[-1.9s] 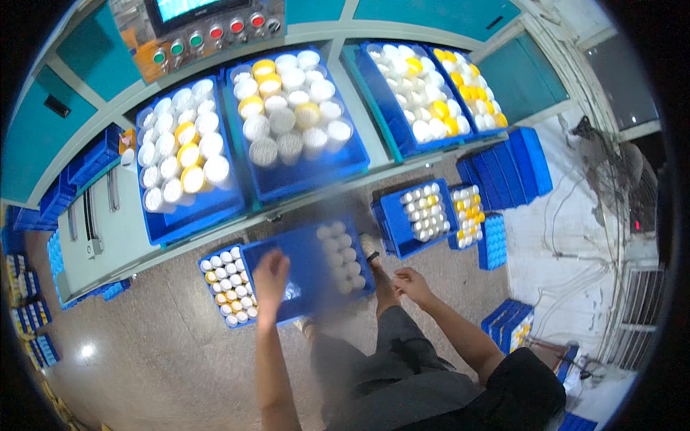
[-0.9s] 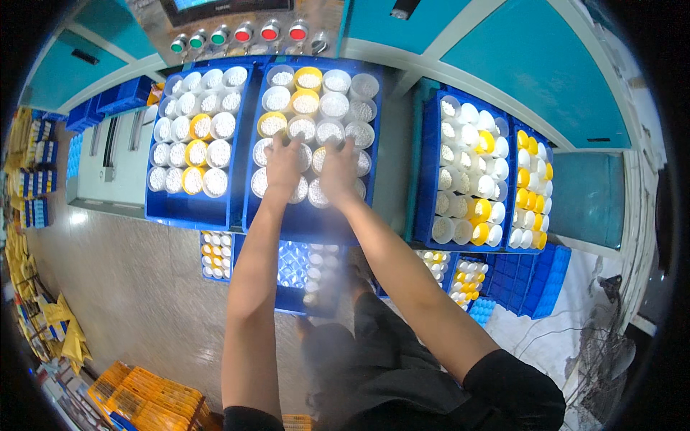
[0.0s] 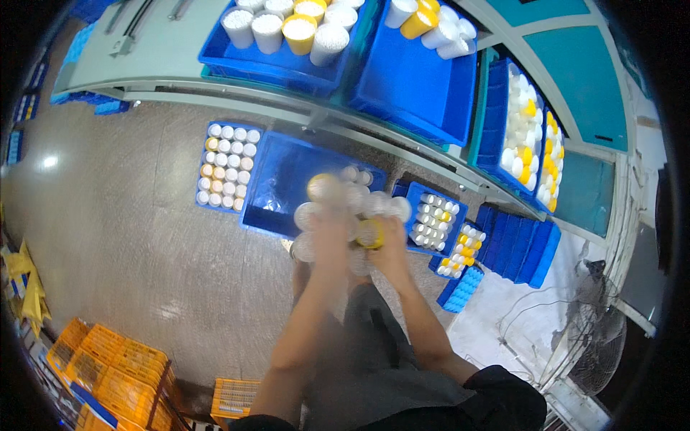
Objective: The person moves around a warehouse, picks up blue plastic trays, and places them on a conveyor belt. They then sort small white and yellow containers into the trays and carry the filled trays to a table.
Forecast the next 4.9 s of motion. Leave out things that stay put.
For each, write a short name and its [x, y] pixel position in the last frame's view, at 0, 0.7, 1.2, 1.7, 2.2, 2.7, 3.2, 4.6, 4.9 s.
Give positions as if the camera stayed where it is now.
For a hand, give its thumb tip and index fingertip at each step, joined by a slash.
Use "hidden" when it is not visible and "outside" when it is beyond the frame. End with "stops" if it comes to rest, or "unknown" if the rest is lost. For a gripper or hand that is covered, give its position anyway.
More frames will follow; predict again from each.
large bunch of filled white and yellow cups: [347, 221] [300, 212] stops
bunch of two yellow and two white cups: [412, 13] [412, 13] [412, 13] [402, 9] [405, 85] [272, 186] [288, 171] [294, 144] [294, 144]
bunch of four white cups: [453, 32] [453, 32] [453, 32] [446, 34] [486, 106] [339, 181] [327, 174] [331, 148] [331, 148]
pair of filled yellow cups: [304, 22] [304, 22] [304, 22] [304, 22] [304, 22] hidden hidden [305, 20] [289, 6]
left hand: [339, 231]/[348, 211] [285, 215]/[292, 197] [322, 214]/[317, 201] [408, 9]/[405, 6] [408, 89]/[422, 74] [271, 192]/[273, 181] [293, 173]/[291, 163] [298, 19]/[300, 18] [280, 28]/[282, 13]
right hand: [363, 247]/[373, 217] [314, 219]/[313, 204] [335, 221]/[333, 203] [444, 30]/[443, 26] [512, 120]/[506, 104] [347, 190]/[348, 181] [328, 180]/[327, 173] outside outside

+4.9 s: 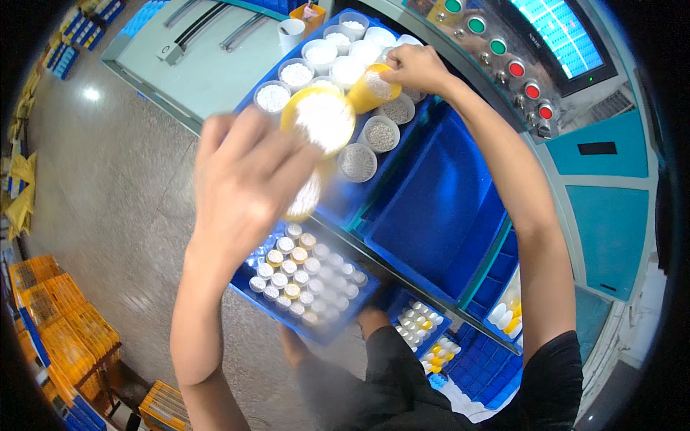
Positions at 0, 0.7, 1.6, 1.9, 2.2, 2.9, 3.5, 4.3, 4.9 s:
pair of filled yellow cups: [313, 145] [207, 347] [239, 283] [248, 270] [256, 264] hidden hidden hidden hidden
bunch of one yellow and two white cups: [386, 78] [259, 294] [283, 252] [286, 241] [286, 241] hidden hidden hidden hidden
pair of filled white cups: [368, 149] [368, 149] hidden hidden hidden [369, 146] [272, 250] [247, 269] hidden
bunch of three white cups: [410, 92] [410, 92] hidden hidden hidden [405, 86] [401, 157] [278, 237] hidden
left hand: [293, 174]/[301, 154] [205, 359]/[204, 350] [237, 295]/[240, 286] [245, 286]/[245, 283] [252, 277]/[252, 276] [363, 151]/[367, 148] [247, 293]/[249, 276] [247, 281]/[246, 280] [244, 175]/[249, 159]
right hand: [386, 77]/[393, 70] [280, 303]/[286, 295] [271, 261]/[276, 253] [271, 283]/[272, 279] [267, 292]/[268, 283] [395, 95]/[407, 83] [428, 168]/[438, 160] [277, 245]/[281, 243] [315, 247]/[322, 243]

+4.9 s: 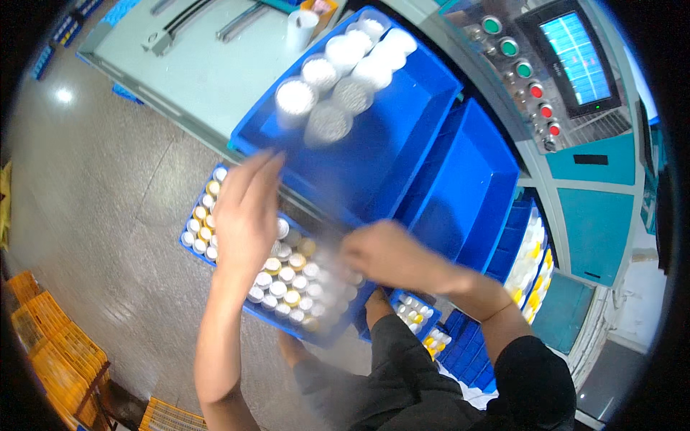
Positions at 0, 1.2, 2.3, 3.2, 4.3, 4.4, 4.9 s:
bunch of filled white cups: [323, 99] [264, 339] [266, 293] [267, 299] hidden hidden hidden
bunch of filled white cups: [361, 56] [348, 300] [292, 265] [292, 265] hidden hidden hidden
pair of white cups: [386, 32] [386, 32] [386, 32] [383, 253] hidden hidden hidden
shallow blue tray: [350, 119] [350, 119] [350, 119] [350, 119] [350, 119] [350, 119] [291, 218]
shallow blue tray: [458, 189] [458, 189] [458, 189] [458, 189] [458, 189] [458, 189] [473, 226]
left hand: [266, 188]/[275, 168] [283, 363]/[285, 357] [271, 312]/[273, 303] [266, 345]/[262, 338] [283, 251]/[285, 238] [309, 189]/[306, 179] [254, 311]/[256, 311]
right hand: [345, 262]/[349, 256] [378, 307]/[366, 303] [336, 279]/[321, 275] [413, 263]/[415, 259] [381, 305]/[387, 291] [419, 288]/[432, 268] [455, 284]/[465, 264]

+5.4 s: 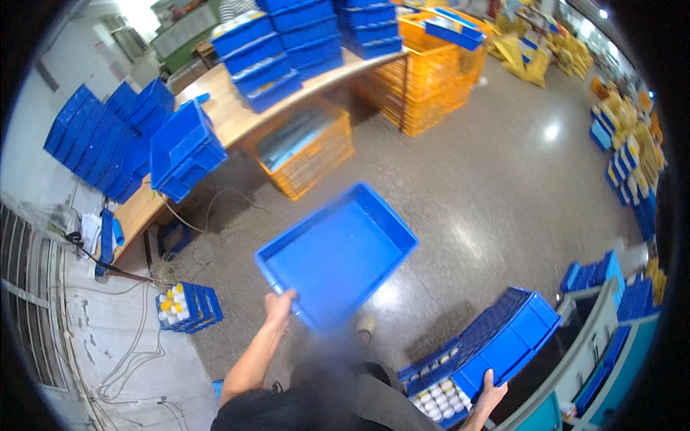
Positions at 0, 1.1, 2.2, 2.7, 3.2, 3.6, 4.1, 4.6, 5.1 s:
shallow blue tray: [337, 256] [127, 200] [159, 98] [215, 81] hidden hidden hidden [208, 77] [208, 77]
shallow blue tray: [507, 343] [174, 75] [215, 92] stops
large deep blue bin: [185, 149] [185, 149] [185, 149] [202, 171] [203, 151] [221, 189] [355, 278] [436, 298] [436, 298]
left hand: [294, 293]/[293, 296] [135, 226]/[143, 238] [158, 116]/[160, 121] [167, 178]/[146, 191] [192, 173]/[194, 178] [232, 201]/[213, 224] [424, 250]/[422, 256] [428, 286]/[429, 285] [299, 263]/[303, 263]
right hand: [489, 370]/[500, 367] [185, 77]/[191, 70] [184, 88]/[188, 85] [231, 72]/[232, 73] [185, 84]/[189, 95] [180, 147]/[190, 158] [271, 265]/[267, 267] [354, 279]/[358, 284] [230, 48]/[227, 56]

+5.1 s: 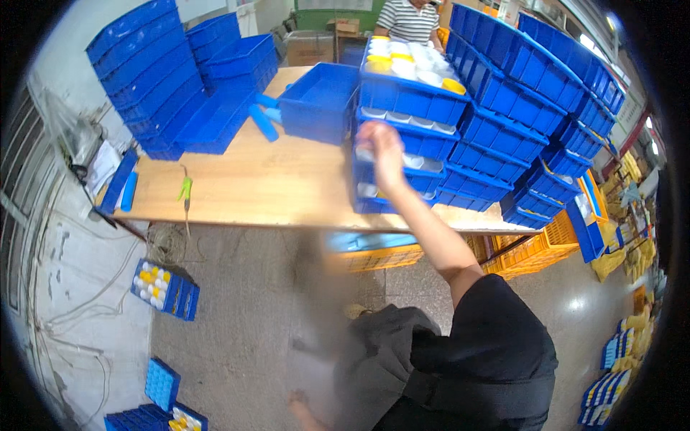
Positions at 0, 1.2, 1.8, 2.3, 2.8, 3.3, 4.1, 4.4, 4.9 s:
blue tray of empty white and yellow cups: [412, 78] [207, 279] [232, 359] [238, 376] [252, 391] [242, 385] [235, 376] [239, 379] [242, 385]
green air blow gun: [185, 191] [185, 191] [152, 223] [199, 356] [172, 367] [159, 359] [187, 373] [189, 366] [205, 349]
left hand: [290, 393]/[293, 389] [186, 338]/[186, 341] [258, 386]/[265, 389] [262, 398]/[276, 409] [281, 419]/[290, 418] [273, 412]/[280, 413] [261, 396]/[275, 415] [264, 399]/[278, 411] [271, 403]/[285, 409]
right hand: [380, 127]/[366, 130] [185, 213]/[199, 215] [160, 226]/[158, 227] [208, 348]/[203, 343] [178, 361]/[172, 351] [163, 352]/[160, 342] [194, 364]/[188, 358] [196, 355]/[191, 352] [210, 340]/[203, 338]

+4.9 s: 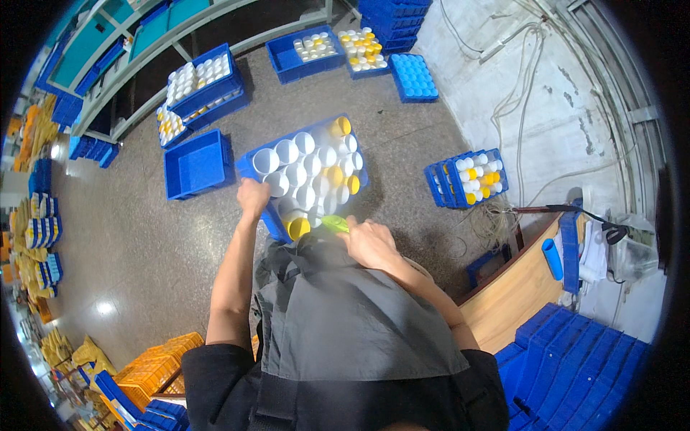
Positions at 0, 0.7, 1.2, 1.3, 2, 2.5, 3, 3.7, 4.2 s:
blue tray of empty white and yellow cups: [305, 178] [290, 171] [253, 151] [244, 145] [231, 100] [238, 64] [229, 46] [187, 37] [183, 10]
green air blow gun: [336, 224] [384, 166] [329, 146] [308, 139] [232, 94] [238, 46] [216, 11] outside [247, 13]
left hand: [261, 186]/[249, 185] [240, 199]/[236, 204] [206, 185]/[207, 189] [200, 180]/[200, 185] [197, 118]/[191, 127] [204, 76]/[200, 87] [200, 56]/[192, 65] [154, 56]/[156, 58] [178, 22]/[181, 32]
right hand: [342, 234]/[356, 224] [384, 174]/[396, 174] [334, 155]/[351, 158] [316, 150]/[334, 153] [243, 106]/[259, 106] [246, 59]/[262, 57] [224, 25]/[236, 22] outside [238, 25]/[256, 17]

